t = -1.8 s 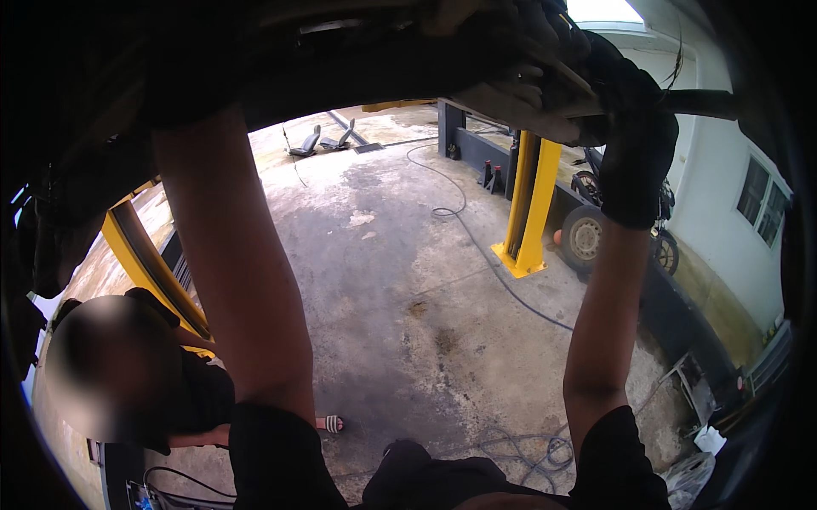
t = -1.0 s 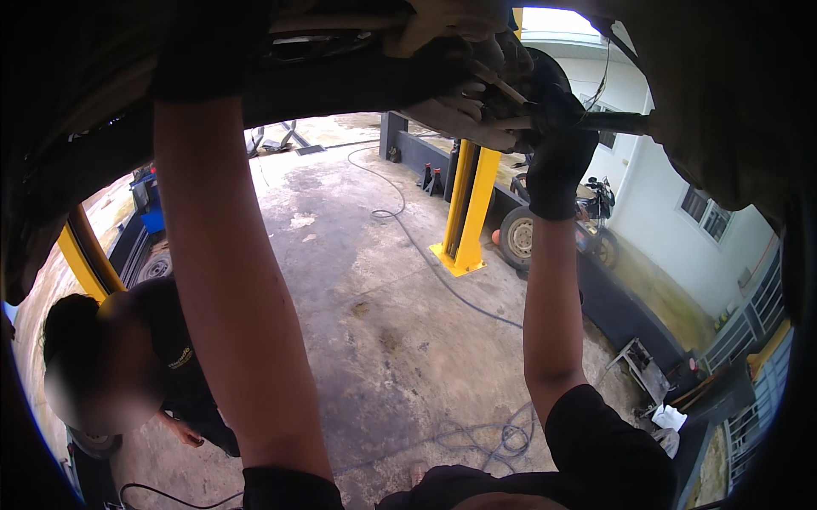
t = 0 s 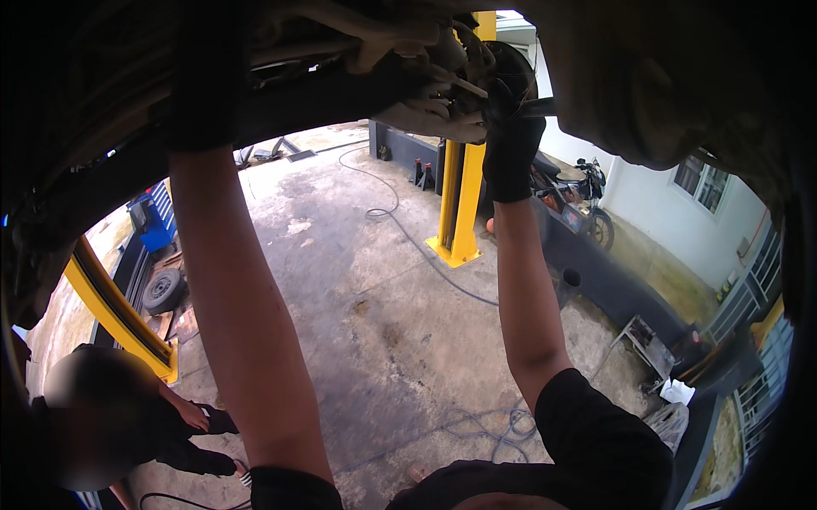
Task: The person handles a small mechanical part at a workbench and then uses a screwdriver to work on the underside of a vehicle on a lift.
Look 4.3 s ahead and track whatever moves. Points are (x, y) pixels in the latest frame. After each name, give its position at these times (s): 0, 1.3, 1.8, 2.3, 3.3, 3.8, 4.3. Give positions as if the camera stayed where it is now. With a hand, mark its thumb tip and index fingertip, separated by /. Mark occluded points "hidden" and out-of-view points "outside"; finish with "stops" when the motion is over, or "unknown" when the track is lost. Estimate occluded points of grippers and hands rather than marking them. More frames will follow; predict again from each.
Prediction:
right hand: (487, 91)/(502, 70) (478, 83)/(484, 72) (481, 88)/(488, 73) (477, 78)/(483, 77) (489, 82)/(498, 68) (474, 109)/(468, 88) (398, 350)/(393, 349)

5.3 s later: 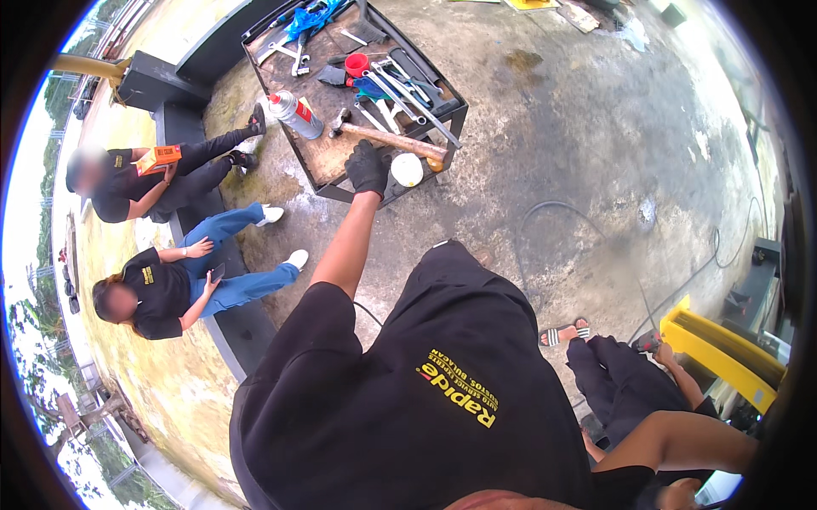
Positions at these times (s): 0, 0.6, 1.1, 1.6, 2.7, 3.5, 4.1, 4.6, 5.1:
blue-handled long-nose pliers: (407, 84) (407, 84) (407, 84) (407, 80) hidden hidden hidden hidden (595, 77)
left hand: (388, 156)/(370, 147) (381, 162)/(380, 160) (399, 96)/(405, 87) (409, 90)/(414, 80) unknown
right hand: (647, 348)/(652, 341) (733, 359)/(739, 364) unknown

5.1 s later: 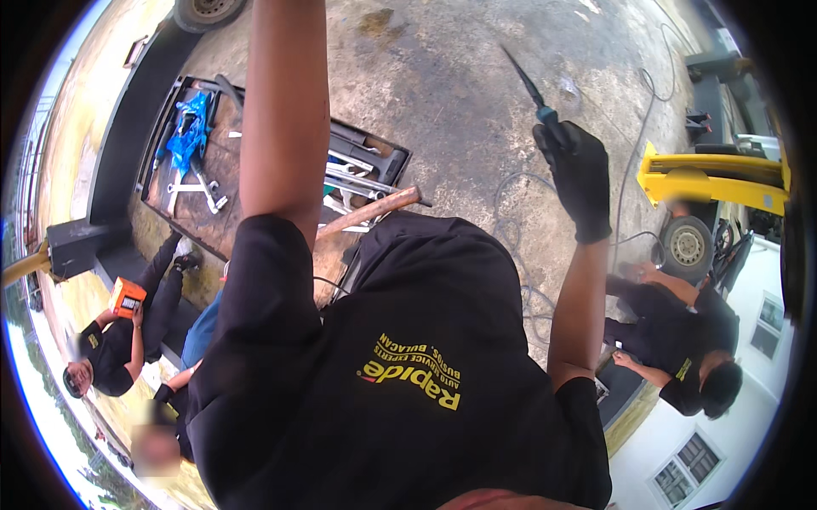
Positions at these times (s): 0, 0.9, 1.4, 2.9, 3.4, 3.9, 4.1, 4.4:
blue-handled long-nose pliers: (541, 106) (357, 162) (353, 161) hidden hidden hidden hidden hidden
black-handled screwdriver: (222, 177) (222, 177) (244, 165) hidden hidden hidden hidden hidden
right hand: (538, 130)/(549, 140) (379, 180)/(371, 167) (402, 159)/(402, 146) unknown

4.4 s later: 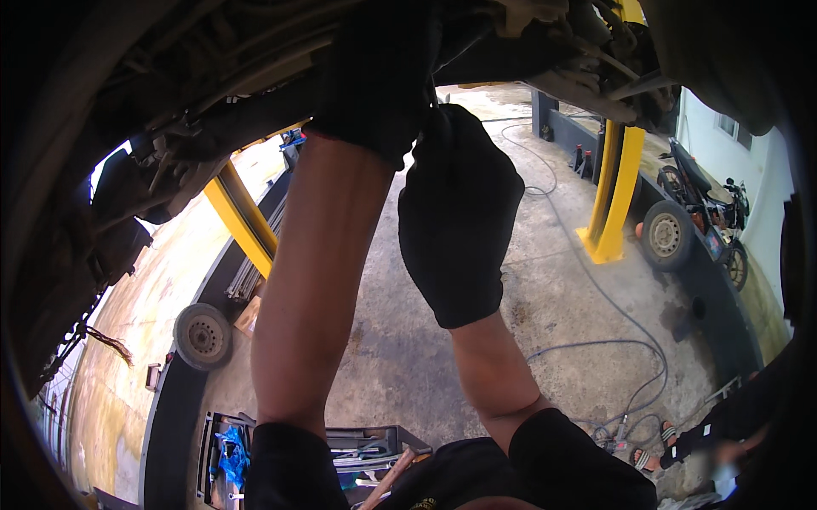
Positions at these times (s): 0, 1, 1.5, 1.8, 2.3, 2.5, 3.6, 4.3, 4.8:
black-handled screwdriver: (433, 105) (415, 106) (417, 106) (421, 104) (481, 106) (483, 113) (493, 52) (488, 46) (572, 78)
left hand: (430, 10)/(438, 10) (431, 26)/(441, 9) (402, 40)/(429, 1) (425, 21)/(441, 1) outside outside (429, 7)/outside outside outside
right hand: (425, 148)/(422, 125) (407, 159)/(404, 117) (418, 125)/(402, 117) (416, 126)/(404, 116) (486, 126)/(453, 128) (482, 134)/(470, 134) (579, 127)/(527, 79) (550, 124)/(533, 66) (619, 179)/(595, 113)

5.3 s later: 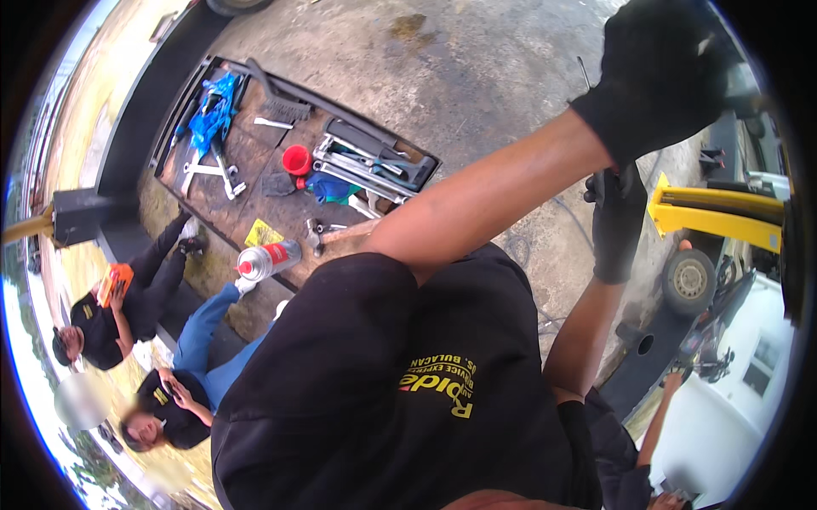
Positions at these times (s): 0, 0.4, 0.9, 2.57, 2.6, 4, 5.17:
blue-handled long-nose pliers: (379, 163) (379, 163) (430, 134) hidden hidden hidden hidden
black-handled screwdriver: (590, 89) (394, 149) (341, 158) hidden hidden hidden hidden
right hand: (601, 162)/(607, 140) (409, 157)/(399, 133) (423, 144)/(423, 131) unknown

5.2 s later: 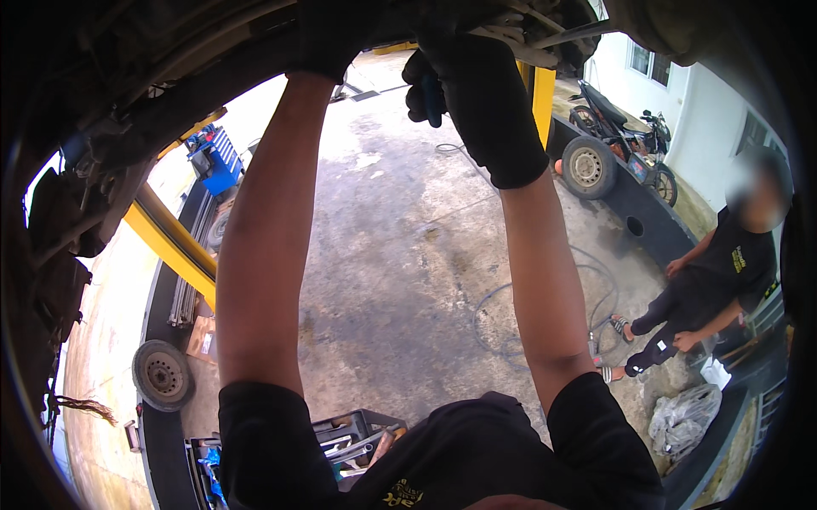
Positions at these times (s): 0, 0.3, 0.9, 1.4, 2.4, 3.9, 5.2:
blue-handled long-nose pliers: (430, 79) (438, 63) (451, 37) (436, 60) (431, 60) (456, 9) hidden
right hand: (411, 43)/(414, 71) (443, 61)/(435, 33) (438, 60)/(428, 53) (439, 32)/(415, 33) (414, 40)/(403, 43) (450, 37)/(447, 17) outside

